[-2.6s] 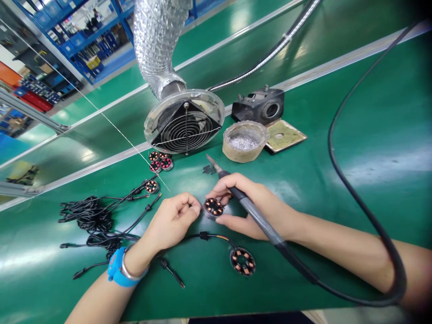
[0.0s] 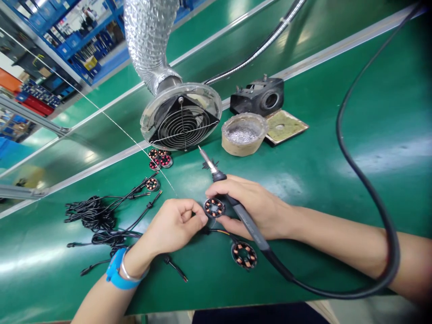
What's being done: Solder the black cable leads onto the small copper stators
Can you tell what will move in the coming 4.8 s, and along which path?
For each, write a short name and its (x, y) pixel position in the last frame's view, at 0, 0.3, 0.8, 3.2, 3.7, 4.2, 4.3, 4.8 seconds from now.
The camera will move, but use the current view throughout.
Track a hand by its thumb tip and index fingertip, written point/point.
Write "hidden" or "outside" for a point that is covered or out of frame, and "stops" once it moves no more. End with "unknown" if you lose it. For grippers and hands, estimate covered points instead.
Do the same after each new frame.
soldering iron: (246, 219) (246, 215) (245, 219) hidden hidden (248, 253) (251, 245) (264, 215)
small copper stator: (214, 208) (216, 206) (212, 208) (217, 200) stops
bundled black cable: (110, 238) (110, 238) (110, 238) (110, 238) (119, 240) (82, 256) (112, 251) (133, 245)
left hand: (210, 217)/(200, 224) (206, 215)/(194, 223) (212, 222)/(202, 227) (149, 218)/(148, 208) (169, 211)/(171, 207) outside/(29, 274) (162, 235)/(160, 233) (206, 219)/(200, 213)

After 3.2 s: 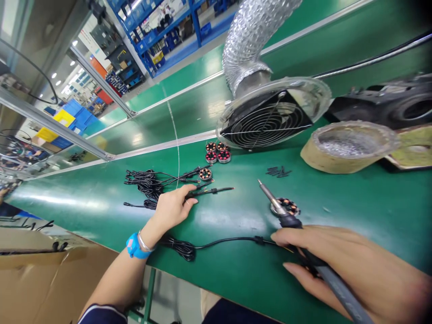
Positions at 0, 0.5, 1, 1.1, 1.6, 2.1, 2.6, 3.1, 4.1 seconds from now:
soldering iron: hidden hidden (326, 271) (338, 263) (375, 238) (370, 240) (347, 238) (358, 233) outside
bundled black cable: (151, 204) (162, 208) (145, 206) (164, 213) (177, 216) (177, 215) (175, 218) (174, 218) (171, 217)
left hand: (195, 199)/(195, 190) (219, 199)/(219, 197) (144, 199)/(148, 196) (230, 213)/(225, 211) (268, 218)/(259, 212) (289, 207)/(281, 230) (270, 197)/(263, 209) (269, 206)/(266, 215) (265, 198)/(263, 204)

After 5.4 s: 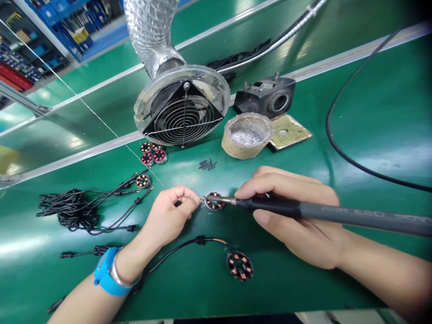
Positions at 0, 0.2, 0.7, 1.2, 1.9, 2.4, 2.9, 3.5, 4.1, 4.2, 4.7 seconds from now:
soldering iron: (307, 211) (306, 211) (313, 223) (280, 216) (248, 228) (250, 232) (253, 231) (266, 221) (247, 227) (250, 225) (265, 212)
left hand: (197, 200)/(198, 208) (198, 199)/(197, 207) (197, 200)/(198, 208) (200, 201)/(197, 211) (201, 205)/(200, 213) (199, 207)/(200, 215) (200, 211)/(202, 213) (167, 185)/(168, 187) (194, 203)/(198, 207) (199, 205)/(201, 204) (199, 203)/(200, 211)
right hand: (254, 206)/(243, 205) (254, 207)/(241, 206) (260, 213)/(241, 207) (231, 192)/(217, 179) (210, 202)/(196, 201) (216, 203)/(199, 204) (210, 206)/(198, 203) (219, 193)/(209, 191) (209, 202)/(196, 202) (212, 197)/(201, 199) (222, 193)/(213, 188)

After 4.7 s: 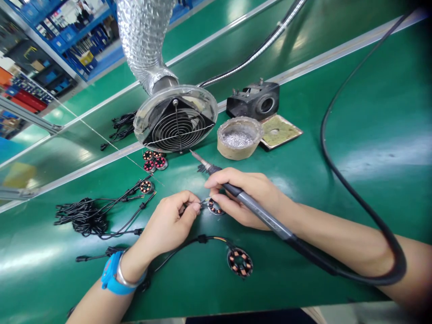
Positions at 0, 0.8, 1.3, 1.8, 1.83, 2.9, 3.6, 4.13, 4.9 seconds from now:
soldering iron: (257, 209) (252, 219) (250, 221) (244, 217) (244, 217) (298, 208) (301, 224) (303, 220) (257, 232)
small copper stator: (216, 206) (211, 207) (211, 209) (221, 206) (221, 206) (218, 198) (218, 198) (218, 198) (210, 199)
left hand: (199, 205)/(200, 212) (210, 205)/(202, 213) (210, 207)/(205, 215) (205, 208)/(201, 215) (205, 208)/(201, 214) stops
right hand: (218, 194)/(208, 190) (216, 201)/(204, 200) (219, 204)/(202, 203) (217, 209)/(201, 200) (216, 207)/(201, 198) (256, 207)/(239, 210) (257, 218)/(237, 220) (257, 208)/(237, 204) (219, 207)/(203, 208)

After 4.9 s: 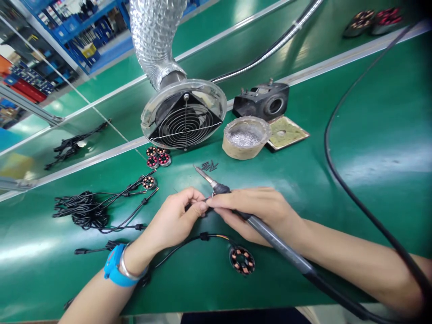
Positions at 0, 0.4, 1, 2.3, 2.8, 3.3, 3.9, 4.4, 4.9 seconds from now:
soldering iron: (263, 229) (260, 235) (257, 214) (307, 216) (305, 223) (311, 225) (259, 216) (243, 208) (239, 210)
left hand: (207, 202)/(205, 209) (213, 201)/(204, 218) (211, 197)/(201, 214) (205, 196)/(201, 210) (205, 197)/(202, 210) (205, 196)/(202, 210) (208, 195)/(202, 209) (202, 204)/(202, 209) (204, 205)/(206, 213)
right hand: (225, 204)/(209, 205) (226, 203)/(206, 203) (219, 197)/(209, 193) (260, 211)/(243, 210) (257, 216)/(241, 218) (262, 214)/(245, 214) (226, 189)/(217, 189) (219, 196)/(214, 193) (216, 200)/(208, 197)

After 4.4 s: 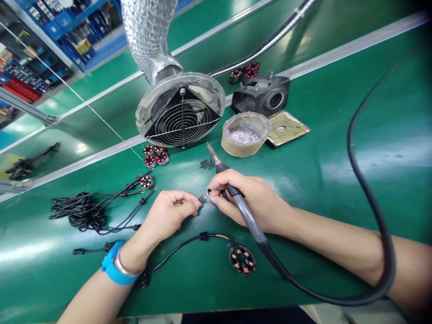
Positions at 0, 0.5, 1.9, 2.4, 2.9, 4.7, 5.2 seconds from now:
soldering iron: (243, 207) (239, 210) (244, 250) (126, 199) (114, 113) hidden hidden
small copper stator: (215, 193) (212, 197) (233, 235) (154, 156) (117, 118) (80, 125) (80, 125)
copper stator with black cable: (242, 259) (242, 259) (234, 257) (152, 166) (118, 128) (78, 129) (78, 129)
bundled black cable: (113, 246) (114, 247) (137, 277) (47, 199) (49, 131) stops
bunch of red and copper stators: (244, 73) (244, 73) (244, 73) (244, 73) (244, 73) (137, 132) (106, 123)
left hand: (201, 204)/(201, 209) (204, 204)/(205, 213) (117, 295)/(120, 285) (12, 219)/(12, 212) (25, 218)/(38, 215) (155, 134)/(153, 123) (123, 123)/(125, 125)
right hand: (219, 196)/(213, 193) (215, 199)/(207, 197) (229, 252)/(220, 231) (115, 191)/(102, 185) (113, 127)/(115, 118) unknown

